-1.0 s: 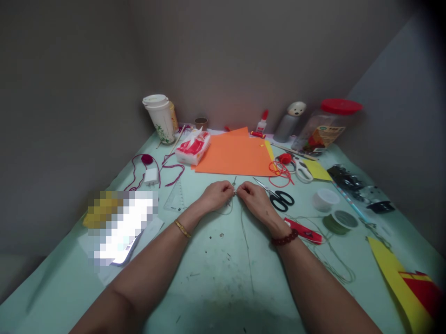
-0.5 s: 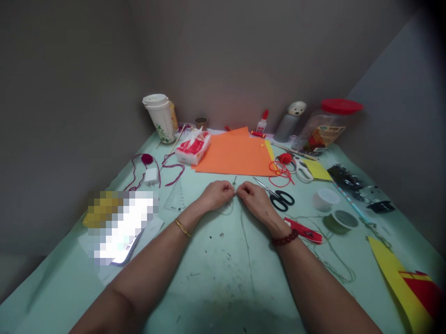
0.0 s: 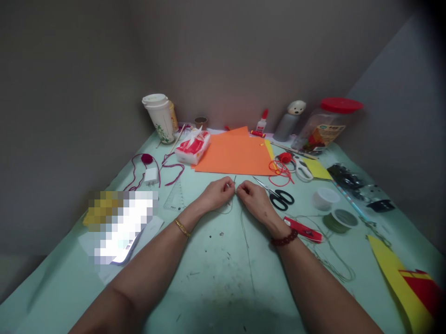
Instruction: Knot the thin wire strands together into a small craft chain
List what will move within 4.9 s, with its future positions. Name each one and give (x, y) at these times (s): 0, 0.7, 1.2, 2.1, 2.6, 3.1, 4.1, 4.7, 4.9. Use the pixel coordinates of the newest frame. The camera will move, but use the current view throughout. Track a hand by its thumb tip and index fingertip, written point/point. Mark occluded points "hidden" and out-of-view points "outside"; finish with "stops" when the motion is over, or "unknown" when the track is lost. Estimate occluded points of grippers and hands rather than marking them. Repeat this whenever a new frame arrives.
right hand: (241, 190)/(241, 195) (241, 189)/(241, 195) (242, 189)/(240, 193) (236, 197)/(239, 200) (236, 198)/(239, 203) (236, 199)/(239, 203) (237, 198)/(238, 203) (243, 191)/(241, 194) (242, 193)/(238, 194)

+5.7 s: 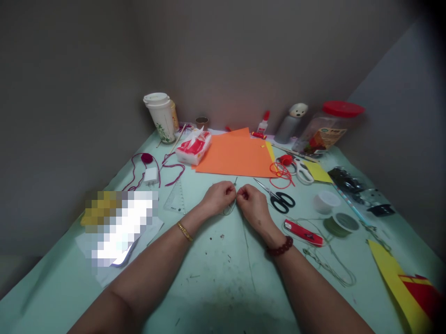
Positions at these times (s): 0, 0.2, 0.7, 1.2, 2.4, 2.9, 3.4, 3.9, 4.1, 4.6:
left hand: (234, 193)/(233, 197) (234, 194)/(234, 198) (234, 189)/(233, 193) (224, 193)/(222, 198) (235, 194)/(234, 196) (234, 193)/(234, 195) (235, 193)/(234, 197) (236, 194)/(235, 196) (234, 193)/(235, 196) (238, 191)/(235, 197)

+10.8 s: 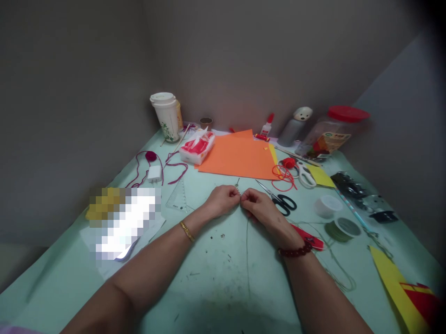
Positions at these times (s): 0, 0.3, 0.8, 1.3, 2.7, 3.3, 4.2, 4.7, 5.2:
right hand: (244, 202)/(244, 201) (244, 194)/(246, 200) (246, 194)/(248, 200) (241, 199)/(247, 203) (247, 194)/(250, 200) (253, 211)/(249, 211) (241, 197)/(237, 197) stops

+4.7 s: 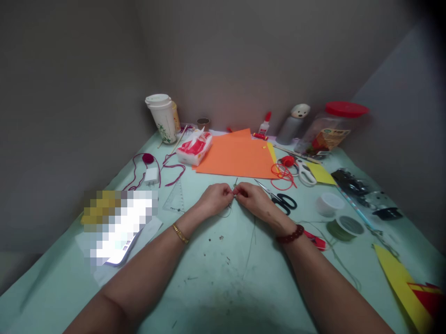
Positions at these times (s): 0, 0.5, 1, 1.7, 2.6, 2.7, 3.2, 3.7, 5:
left hand: (234, 195)/(232, 199) (231, 194)/(231, 196) (231, 197)/(231, 196) (231, 199)/(232, 200) (233, 202)/(230, 205) (233, 200)/(230, 204) (225, 183)/(230, 183) (233, 189)/(234, 192) (231, 190)/(230, 195)
right hand: (240, 195)/(235, 196) (240, 194)/(235, 196) (241, 195)/(237, 197) (241, 187)/(241, 189) (257, 184)/(256, 176) (245, 194)/(242, 187) (242, 191)/(238, 192) stops

